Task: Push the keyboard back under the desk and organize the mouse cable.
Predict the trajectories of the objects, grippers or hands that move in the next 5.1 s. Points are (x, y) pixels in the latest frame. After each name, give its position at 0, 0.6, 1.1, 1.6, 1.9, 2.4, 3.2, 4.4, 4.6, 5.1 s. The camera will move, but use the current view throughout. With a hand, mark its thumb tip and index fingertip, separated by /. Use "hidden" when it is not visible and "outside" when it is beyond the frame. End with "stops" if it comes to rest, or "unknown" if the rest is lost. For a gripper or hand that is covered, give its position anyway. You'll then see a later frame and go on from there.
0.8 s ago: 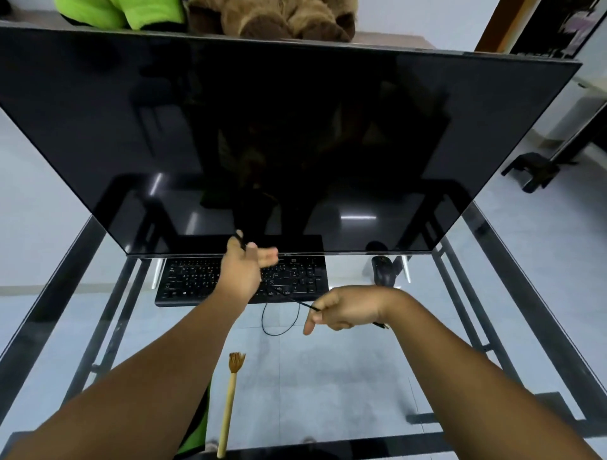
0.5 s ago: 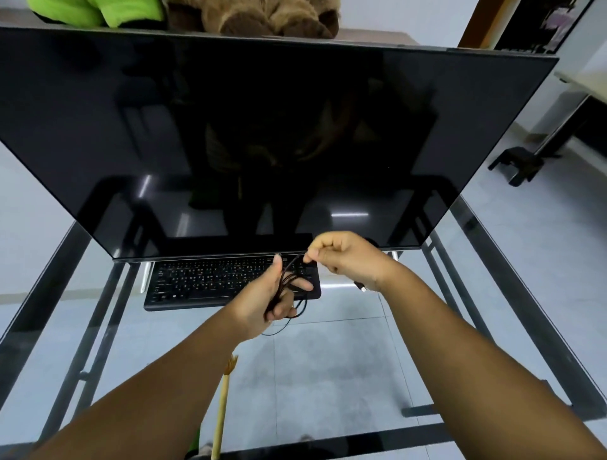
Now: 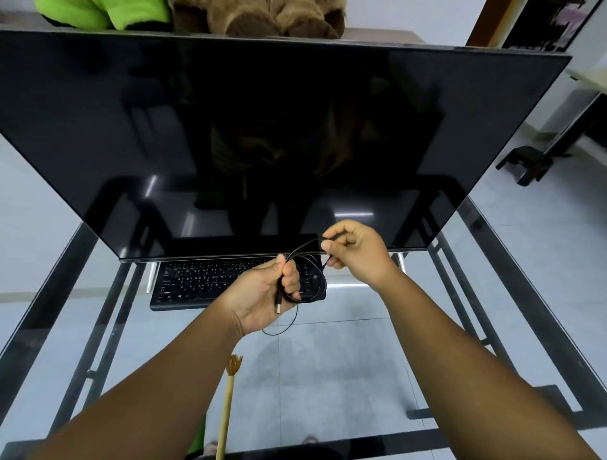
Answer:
black cable: (303, 273) (300, 264) (299, 264) (312, 271) (329, 271) (341, 281) (347, 274) stops
green cloth with black trim: (198, 440) (198, 440) (198, 440) (198, 440) (198, 440) (198, 440) (198, 440) (198, 440) (121, 422) (102, 396)
wooden-handled brush: (228, 406) (228, 406) (228, 406) (228, 406) (228, 406) (228, 406) (228, 406) (228, 406) (216, 409) (212, 353)
left hand: (286, 254)/(287, 273) (278, 244)/(288, 259) (281, 245)/(297, 252) (290, 245)/(311, 258) (306, 263)/(319, 261) (322, 286)/(325, 281) (301, 283)/(299, 271) (169, 373)/(133, 367) (170, 388)/(141, 388) (169, 349)/(155, 353)
right hand: (325, 245)/(325, 240) (319, 261)/(318, 255) (313, 259)/(316, 258) (324, 275)/(327, 273) (343, 278)/(344, 278) (353, 288)/(355, 289) (361, 279)/(365, 278) (212, 385)/(236, 391) (214, 397)/(230, 397) (216, 344)/(225, 348)

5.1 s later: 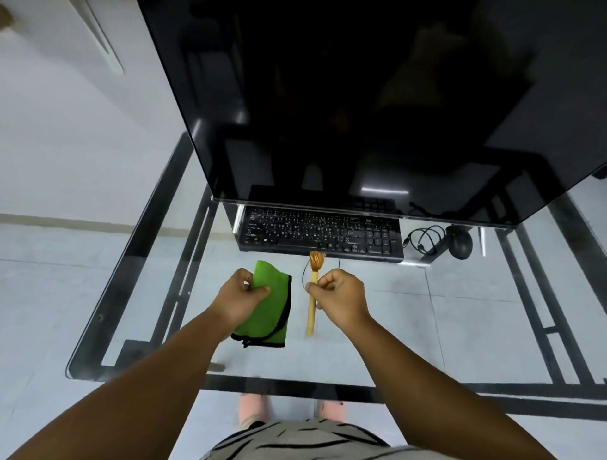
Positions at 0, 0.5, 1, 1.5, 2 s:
green cloth with black trim: (266, 305) (251, 150) outside outside outside
wooden-handled brush: (313, 293) (333, 143) outside outside outside
left hand: (268, 284)/(255, 286) (236, 119)/(222, 121) outside outside outside
right hand: (309, 286)/(319, 291) (320, 132)/(335, 144) outside outside outside

